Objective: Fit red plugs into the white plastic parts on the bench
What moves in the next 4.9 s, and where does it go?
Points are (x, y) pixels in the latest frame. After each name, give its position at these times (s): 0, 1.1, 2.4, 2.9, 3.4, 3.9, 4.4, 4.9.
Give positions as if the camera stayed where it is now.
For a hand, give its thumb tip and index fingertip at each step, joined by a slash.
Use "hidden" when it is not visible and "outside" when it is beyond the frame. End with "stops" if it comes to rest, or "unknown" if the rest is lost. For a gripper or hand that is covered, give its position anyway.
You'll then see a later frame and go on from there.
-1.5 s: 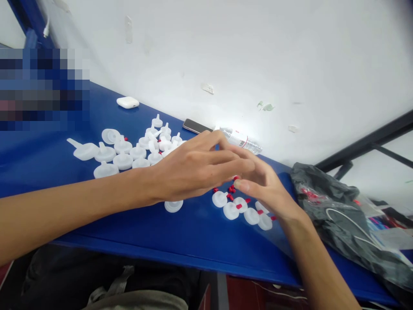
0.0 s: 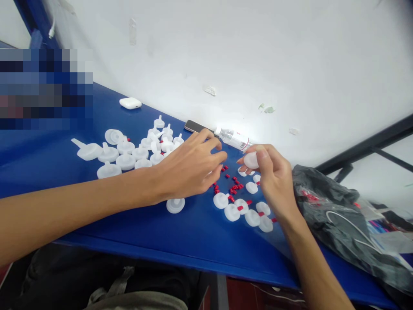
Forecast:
white plastic nozzle cap: (252, 160) (246, 162) (234, 172) (234, 173) (233, 173) (231, 174) (232, 174) (234, 177)
left hand: (222, 164)/(219, 164) (211, 170)/(212, 173) (200, 172)/(210, 174) (196, 171)/(208, 175) (197, 171)/(210, 174) (201, 173)/(210, 174) stops
right hand: (255, 145)/(244, 155) (237, 154)/(237, 161) (222, 169)/(224, 174) (221, 171)/(223, 175) (221, 174)/(223, 174) (222, 176)/(222, 174) (223, 176)/(223, 175) (225, 180)/(224, 178)

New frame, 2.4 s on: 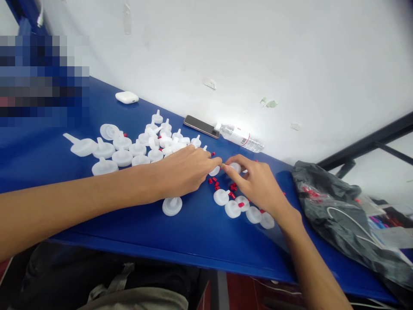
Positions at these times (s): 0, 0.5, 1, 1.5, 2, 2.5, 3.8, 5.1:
left hand: (200, 168)/(210, 170) (196, 168)/(208, 172) (196, 167)/(210, 170) (201, 170)/(210, 170) (204, 171)/(211, 170) (203, 172)/(212, 170) (208, 177)/(213, 172) (195, 171)/(210, 172)
right hand: (223, 165)/(225, 170) (221, 167)/(224, 171) (222, 170)/(223, 170) (222, 172)/(222, 170) (223, 173)/(223, 172) (225, 176)/(224, 174) (226, 179)/(224, 175) (226, 178)/(227, 179)

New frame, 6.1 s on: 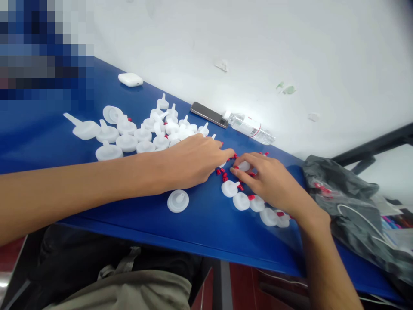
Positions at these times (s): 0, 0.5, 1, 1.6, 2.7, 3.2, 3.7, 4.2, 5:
left hand: (207, 159)/(219, 162) (208, 160)/(219, 162) (213, 164)/(219, 163) stops

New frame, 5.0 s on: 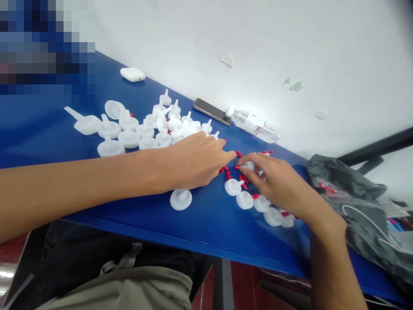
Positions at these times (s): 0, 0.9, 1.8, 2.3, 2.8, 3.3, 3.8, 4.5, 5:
white plastic nozzle cap: (248, 166) (249, 166) (248, 167) (248, 167) (248, 167) (249, 167) (251, 158) (251, 156) (283, 145)
small red plug: (237, 167) (238, 166) (237, 167) (237, 167) (237, 167) (238, 167) (240, 154) (259, 145) (275, 137)
left hand: (216, 163)/(217, 162) (216, 164)/(220, 161) (215, 165)/(217, 163) (215, 165)/(216, 164) (214, 165)/(214, 163) (215, 166)/(217, 163) (216, 165)/(224, 158) (238, 149)/(231, 150) (233, 148)/(226, 150)
right hand: (244, 167)/(238, 169) (246, 168)/(238, 167) (243, 169)/(238, 170) (244, 170)/(238, 170) (244, 171)/(238, 169) (246, 169)/(237, 168) (243, 161)/(242, 158) (243, 158)/(242, 152) (270, 141)/(269, 142)

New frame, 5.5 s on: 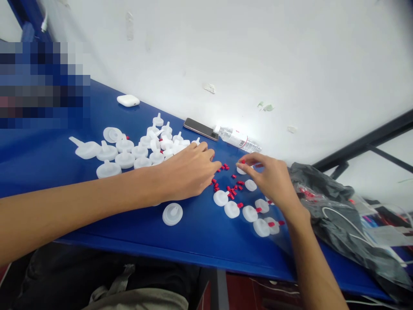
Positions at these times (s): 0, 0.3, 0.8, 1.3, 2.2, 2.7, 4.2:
white plastic nozzle cap: (242, 166) (233, 168) stops
left hand: (211, 173)/(208, 173) (206, 173)/(213, 169) (202, 172)/(213, 171) (205, 173)/(206, 177) (205, 172)/(210, 175) (209, 175)/(210, 175) (203, 172)/(209, 177)
right hand: (239, 164)/(239, 165) (235, 166)/(233, 167) (238, 175)/(237, 173) (235, 176)/(236, 177) (229, 179)/(230, 177) (235, 182)/(235, 178) (239, 166)/(236, 168)

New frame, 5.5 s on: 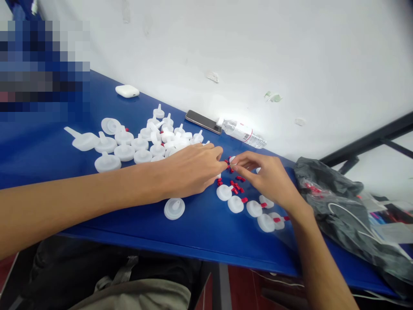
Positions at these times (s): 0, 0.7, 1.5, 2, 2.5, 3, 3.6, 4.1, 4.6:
white plastic nozzle cap: (218, 176) (218, 177) (218, 177) (224, 172) (236, 164) (231, 161) (244, 176) (244, 173) (244, 171)
small red plug: hidden hidden hidden (237, 157) (242, 152) (244, 157) (262, 174) hidden hidden
left hand: (213, 174)/(210, 175) (214, 175)/(209, 177) (214, 175)/(210, 177) (205, 166)/(217, 175) (217, 161)/(227, 174) (223, 161)/(232, 174) (241, 169)/(267, 184) (246, 159)/(254, 168) (231, 165)/(250, 163)
right hand: (234, 167)/(231, 168) (229, 173)/(227, 173) (234, 166)/(233, 169) (234, 161)/(233, 160) (242, 159)/(243, 154) (239, 164)/(242, 159) (262, 172)/(262, 174) (256, 203)/(232, 169) (242, 177)/(237, 171)

